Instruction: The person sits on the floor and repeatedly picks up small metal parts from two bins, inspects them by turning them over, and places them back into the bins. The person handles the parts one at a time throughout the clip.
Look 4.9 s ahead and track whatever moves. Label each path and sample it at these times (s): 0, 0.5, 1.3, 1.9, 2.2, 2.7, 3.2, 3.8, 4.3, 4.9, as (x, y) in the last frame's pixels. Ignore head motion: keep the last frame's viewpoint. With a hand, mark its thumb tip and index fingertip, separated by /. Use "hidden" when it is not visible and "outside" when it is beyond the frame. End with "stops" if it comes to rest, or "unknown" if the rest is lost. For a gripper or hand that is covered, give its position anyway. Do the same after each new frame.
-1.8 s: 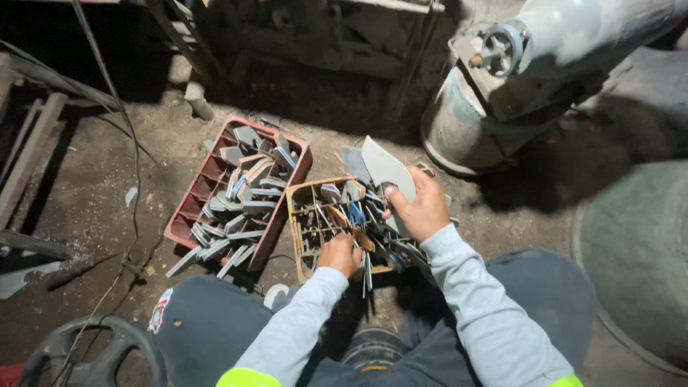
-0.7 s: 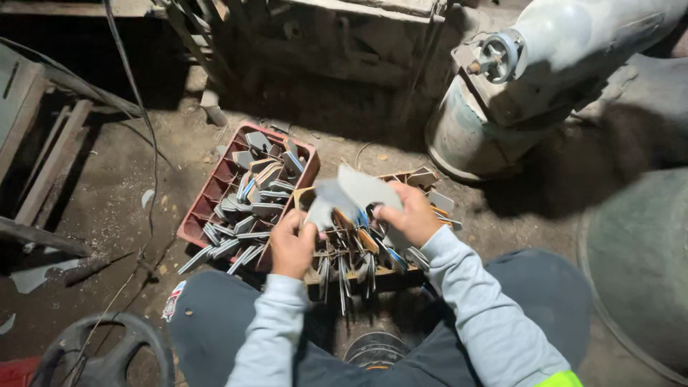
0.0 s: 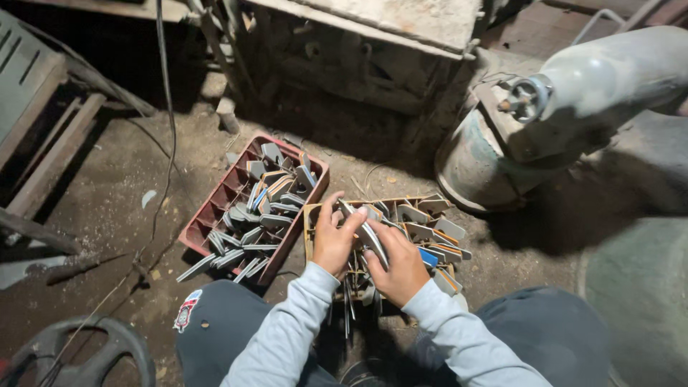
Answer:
first stack of curved gray plates: (367, 232) (359, 236) (353, 236) (347, 240) (348, 237) (378, 249) (368, 255) (322, 242) (189, 231) (192, 245)
left hand: (361, 210)/(346, 189) (344, 205)/(349, 194) (339, 209)/(349, 194) (329, 206)/(340, 193) (336, 209)/(339, 195) (356, 206)/(355, 198) (329, 207)/(346, 243) (301, 235)/(301, 233) (189, 243)/(187, 240) (191, 251)/(180, 250)
right hand: (371, 256)/(373, 225) (367, 264)/(361, 227) (368, 289)/(361, 231) (370, 297)/(361, 246) (365, 286)/(356, 247) (379, 242)/(385, 244) (392, 237)/(394, 258) (390, 221)/(369, 220) (371, 255)/(373, 252) (328, 302)/(346, 283)

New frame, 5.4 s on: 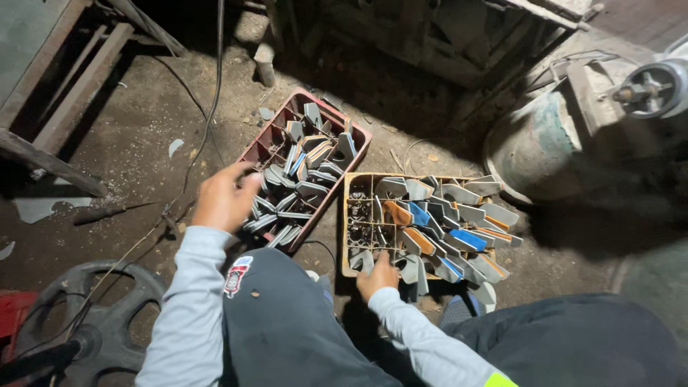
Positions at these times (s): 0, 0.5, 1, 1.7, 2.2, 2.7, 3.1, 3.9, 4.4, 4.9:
second stack of curved gray plates: (363, 261) (378, 270) (420, 197) (436, 200) (478, 199) (443, 205) (431, 204) (423, 213) (423, 220) (421, 225)
left hand: (256, 181)/(248, 169) (423, 254)/(427, 214) (397, 178)/(420, 179) (406, 171)/(409, 171) (392, 179)/(399, 173) (392, 172)/(403, 180) (387, 175)/(399, 178) (400, 176)/(412, 167) (405, 178)/(416, 166) (402, 179)/(418, 170)
right hand: (364, 271)/(377, 254) (443, 264)/(412, 230) (419, 248)/(427, 217) (469, 224)/(442, 210) (542, 216)/(509, 202) (466, 220)/(464, 217) (445, 226)/(460, 200) (441, 239)/(430, 210) (436, 270)/(428, 215) (442, 288)/(429, 229)

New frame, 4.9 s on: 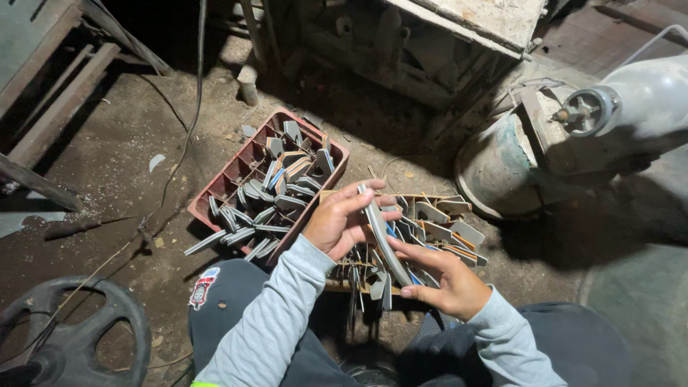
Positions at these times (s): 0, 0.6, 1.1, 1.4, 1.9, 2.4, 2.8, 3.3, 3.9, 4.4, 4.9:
second stack of curved gray plates: (383, 236) (381, 242) (384, 234) (398, 254) (379, 236) (323, 208) (228, 260) (208, 306) (420, 276) (377, 303) (303, 276)
left hand: (365, 193)/(382, 185) (365, 191)/(375, 188) (376, 204)/(384, 202) (371, 188)/(390, 196) (372, 215)/(380, 242) (219, 156)/(252, 203) (251, 204)/(231, 234) (204, 239)/(204, 287) (335, 161)/(359, 177) (350, 187)/(363, 221) (345, 233)/(345, 222)
right hand: (403, 298)/(391, 241) (395, 286)/(390, 235) (390, 249)/(392, 240) (408, 241)/(397, 247) (393, 250)/(389, 266) (376, 257)/(382, 270) (451, 239)/(458, 239) (600, 316)/(565, 295) (413, 278)/(405, 259) (402, 272)/(395, 268) (365, 265)/(361, 270)

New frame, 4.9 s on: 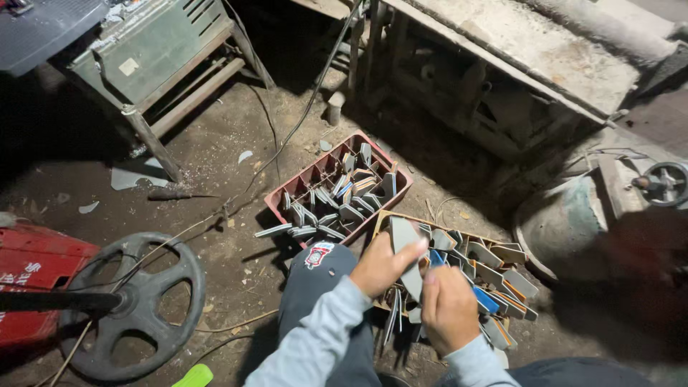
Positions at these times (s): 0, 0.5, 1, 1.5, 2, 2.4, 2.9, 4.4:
second stack of curved gray plates: (407, 254) (280, 169) (290, 167) (322, 162) stops
third stack of curved gray plates: (393, 314) (393, 314) (393, 314) (405, 285) (475, 279) (452, 248) (464, 234) (469, 235)
left hand: (422, 239)/(420, 232) (279, 172)/(272, 169) (291, 177)/(283, 176) (346, 185)/(346, 179) (508, 227)/(524, 249) (448, 196)/(458, 212) (445, 202)/(451, 204) (454, 208)/(447, 201)
right hand: (433, 274)/(425, 279) (444, 282)/(445, 266) (399, 296)/(411, 294) (398, 314)/(404, 284) (485, 297)/(471, 279) (473, 267)/(482, 238) (477, 246)/(471, 242) (464, 251)/(479, 226)

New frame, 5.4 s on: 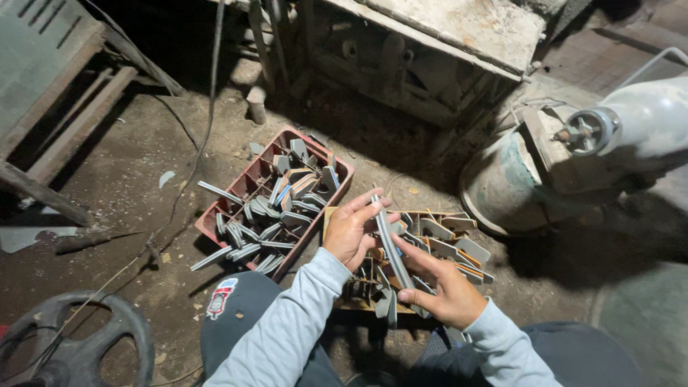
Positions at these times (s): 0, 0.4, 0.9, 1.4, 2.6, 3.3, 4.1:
third stack of curved gray plates: (389, 243) (390, 249) (390, 245) (390, 243) (410, 261) (384, 277) (235, 188)
left hand: (375, 204)/(381, 192) (372, 202)/(382, 196) (373, 205)/(380, 196) (376, 207)/(381, 195) (378, 204)/(399, 205) (393, 223)/(396, 260) (232, 195)/(221, 190)
right hand: (395, 302)/(394, 236) (402, 304)/(395, 243) (405, 299)/(399, 248) (408, 301)/(401, 250) (418, 251)/(413, 253) (403, 258)/(394, 259) (406, 252)/(409, 258)

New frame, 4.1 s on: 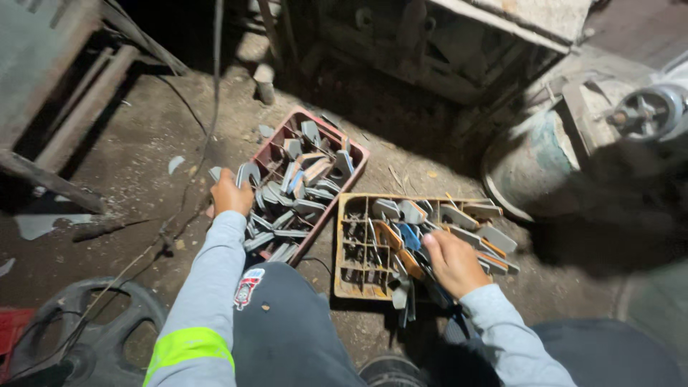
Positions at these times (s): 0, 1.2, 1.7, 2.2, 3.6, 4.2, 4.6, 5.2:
third stack of curved gray plates: (247, 175) (268, 181) stops
fourth stack of curved gray plates: (404, 298) (431, 324) (402, 240) (433, 221) (419, 235) (418, 222) (414, 229) (412, 239)
left hand: (245, 182)/(234, 177) (466, 253)/(482, 274) (370, 186)/(395, 196) (389, 190)/(396, 190) (391, 194)/(404, 207) (410, 199)/(407, 179) (393, 192)/(401, 178) (392, 190)/(406, 184)
right hand: (427, 236)/(430, 242) (466, 318)/(435, 296) (417, 272)/(420, 241) (459, 237)/(448, 230) (421, 247)/(435, 209) (428, 246)/(422, 217) (425, 271)/(419, 223) (420, 293)/(415, 229)

